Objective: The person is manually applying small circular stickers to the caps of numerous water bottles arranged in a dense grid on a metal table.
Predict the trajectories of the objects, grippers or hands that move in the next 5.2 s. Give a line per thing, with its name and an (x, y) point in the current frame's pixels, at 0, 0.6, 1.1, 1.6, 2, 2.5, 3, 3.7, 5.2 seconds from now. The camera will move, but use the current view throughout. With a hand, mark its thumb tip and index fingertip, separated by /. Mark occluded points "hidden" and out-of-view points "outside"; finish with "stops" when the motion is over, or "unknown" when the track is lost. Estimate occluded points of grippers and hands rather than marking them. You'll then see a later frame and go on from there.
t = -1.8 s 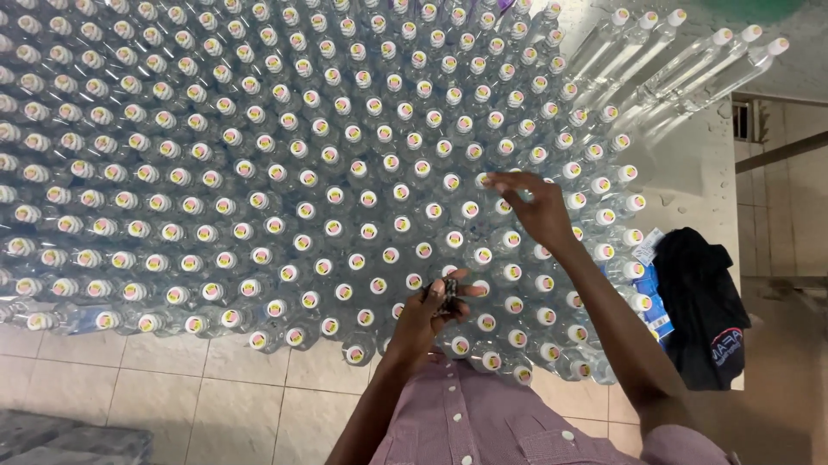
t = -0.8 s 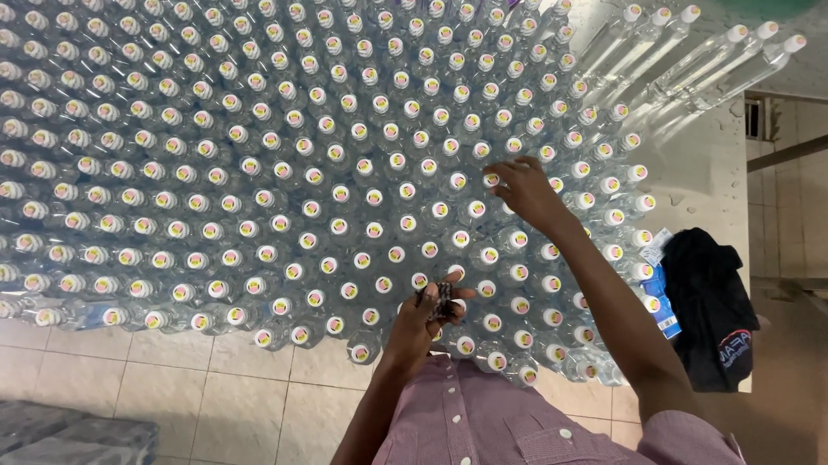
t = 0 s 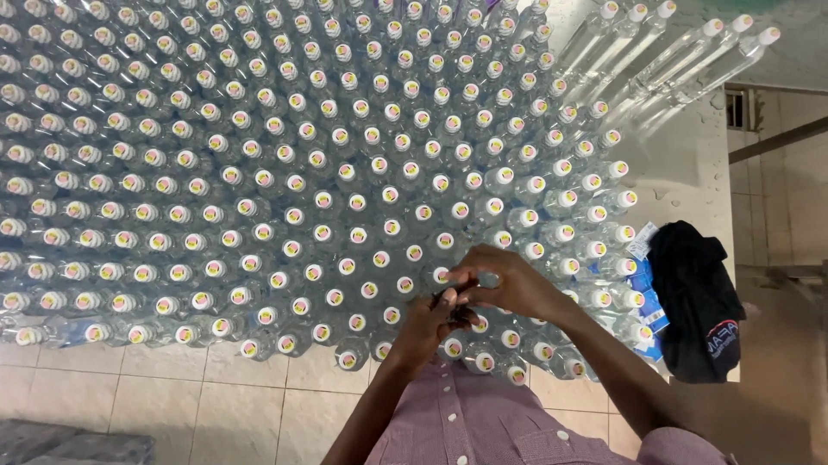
bunch of clear printed cap seals: (455, 307) (454, 306) (440, 309) (443, 307) (450, 305) (474, 308) (489, 314) (463, 314) (475, 309)
clear cap seal: (458, 289) (488, 226) (503, 172) (506, 174) (505, 174) (508, 175) hidden hidden hidden
clear cap seal: hidden hidden hidden hidden hidden (477, 293) (500, 295) (565, 162) hidden
left hand: (452, 289)/(472, 295) (446, 289)/(469, 281) (429, 294)/(454, 284) (432, 292)/(457, 282) (439, 290)/(463, 281) (471, 294)/(494, 289) (490, 299)/(511, 310) (453, 299)/(476, 290) (471, 293)/(493, 287)
right hand: (460, 302)/(453, 278) (496, 235)/(488, 222) (509, 172)/(500, 164) (508, 182)/(510, 162) (507, 186)/(498, 164) (483, 310)/(472, 282) (506, 298)/(499, 282) (565, 162)/(562, 150) (523, 261)/(517, 239)

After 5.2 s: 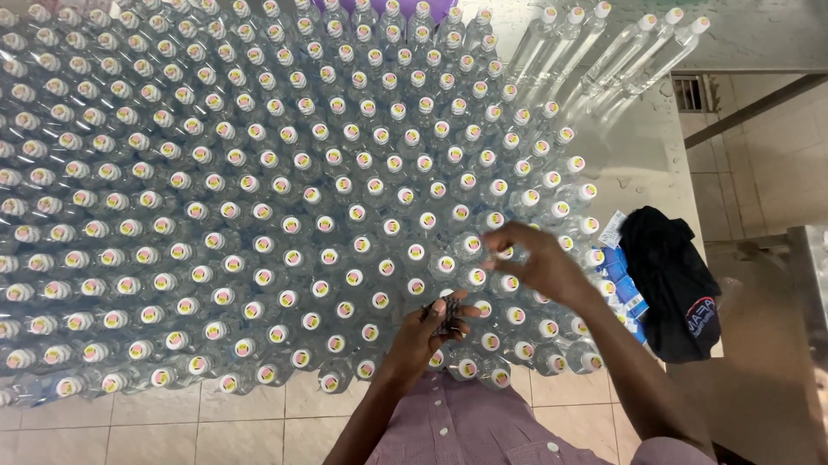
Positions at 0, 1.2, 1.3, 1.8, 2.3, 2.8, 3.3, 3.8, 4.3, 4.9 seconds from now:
bunch of clear printed cap seals: (449, 316) (434, 321) (432, 321) (425, 320) (432, 326) (465, 345) (501, 336) (538, 339) (540, 339) (579, 333)
clear cap seal: hidden hidden hidden hidden hidden (487, 321) (586, 149) (600, 164) (597, 162) (616, 167)
left hand: (442, 302)/(465, 293) (423, 310)/(449, 301) (420, 309)/(447, 302) (412, 311)/(444, 312) (421, 313)/(449, 308) (458, 327)/(486, 323) (488, 325)/(503, 306) (528, 327)/(536, 308) (535, 326)/(539, 307) (576, 318)/(587, 315)
right hand: (491, 263)/(483, 242) (502, 187)/(497, 177) (501, 191)/(500, 183) (504, 195)/(502, 191) (478, 263)/(480, 246) (493, 319)/(492, 305) (585, 151)/(576, 142) (585, 170)/(587, 158) (588, 172)/(575, 153) (582, 323)/(566, 305)

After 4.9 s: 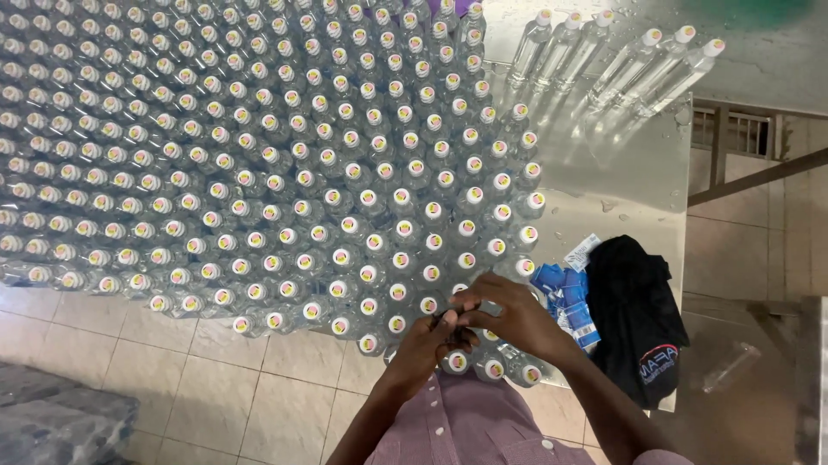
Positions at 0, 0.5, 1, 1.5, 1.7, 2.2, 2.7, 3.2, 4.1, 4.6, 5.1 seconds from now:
bunch of clear printed cap seals: (457, 328) (443, 331) (421, 329) (415, 328) (414, 328) (410, 329) (404, 330) (399, 328) (455, 331) (452, 326) (451, 323)
clear cap seal: (457, 310) (491, 244) (505, 174) (502, 181) (502, 181) (500, 180) (501, 181) (501, 181) hidden hidden hidden
clear cap seal: hidden hidden hidden hidden hidden hidden hidden hidden (461, 311) (533, 202) (539, 201)
left hand: (452, 311)/(476, 314) (435, 313)/(461, 302) (409, 317)/(438, 303) (403, 315)/(431, 302) (401, 315)/(429, 301) (395, 315)/(424, 303) (391, 316)/(419, 301) (387, 313)/(414, 300) (458, 307)/(480, 325) (445, 310)/(469, 304) (439, 308)/(462, 300)
right hand: (463, 319)/(450, 297) (494, 250)/(489, 236) (509, 173)/(503, 166) (501, 183)/(506, 179) (502, 184)/(504, 185) (499, 185)/(502, 175) (506, 190)/(496, 175) (508, 194)/(493, 174) (471, 315)/(461, 301) (537, 207)/(530, 196) (540, 205)/(541, 190)

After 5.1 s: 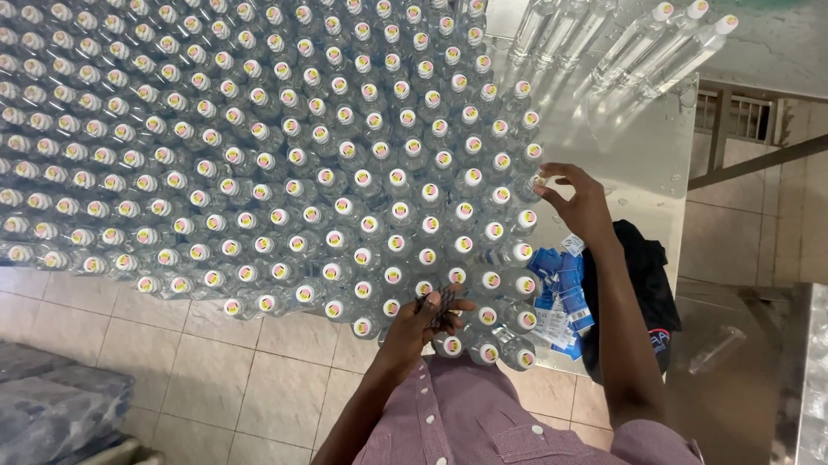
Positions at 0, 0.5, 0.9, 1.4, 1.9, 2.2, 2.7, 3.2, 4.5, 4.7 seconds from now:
bunch of clear printed cap seals: (445, 307) (442, 307) (451, 306) (435, 312) (412, 311) (410, 311) (409, 310) (410, 310) (445, 318) (457, 318)
clear cap seal: hidden hidden hidden (443, 289) (466, 168) (469, 177) (471, 176) (469, 177) hidden hidden
clear cap seal: hidden hidden hidden hidden hidden hidden hidden hidden (447, 300) (465, 296)
left hand: (433, 293)/(457, 284) (431, 292)/(454, 283) (443, 293)/(466, 292) (428, 290)/(459, 301) (398, 299)/(426, 286) (395, 298)/(423, 284) (394, 300)/(421, 286) (396, 299)/(422, 287) (441, 299)/(469, 302) (454, 300)/(480, 312)
right hand: (538, 188)/(540, 172) (537, 201)/(540, 162) (463, 297)/(461, 269) (450, 288)/(440, 272) (474, 168)/(456, 160) (475, 175)/(462, 167) (475, 186)/(473, 180) (474, 191)/(465, 164) (453, 305)/(446, 284) (471, 298)/(463, 279)

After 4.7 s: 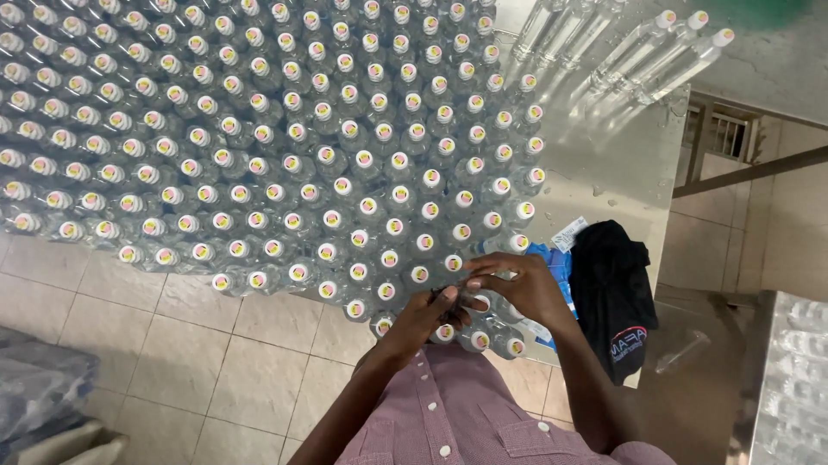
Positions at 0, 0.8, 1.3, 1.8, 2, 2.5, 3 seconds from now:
bunch of clear printed cap seals: (457, 302) (430, 300) (431, 298) (433, 299) (420, 300) (325, 279) (303, 287)
clear cap seal: (466, 282) (505, 183) (501, 186) (500, 185) (497, 185) hidden hidden
left hand: (455, 284)/(479, 298) (420, 285)/(447, 279) (422, 284)/(448, 278) (423, 286)/(450, 279) (411, 286)/(439, 278) (316, 262)/(351, 259) (301, 268)/(336, 277)
right hand: (471, 284)/(465, 264) (505, 182)/(501, 175) (502, 192)/(498, 171) (503, 196)/(493, 177) (495, 180)/(485, 155) (477, 177)/(464, 153) (307, 282)/(310, 255)

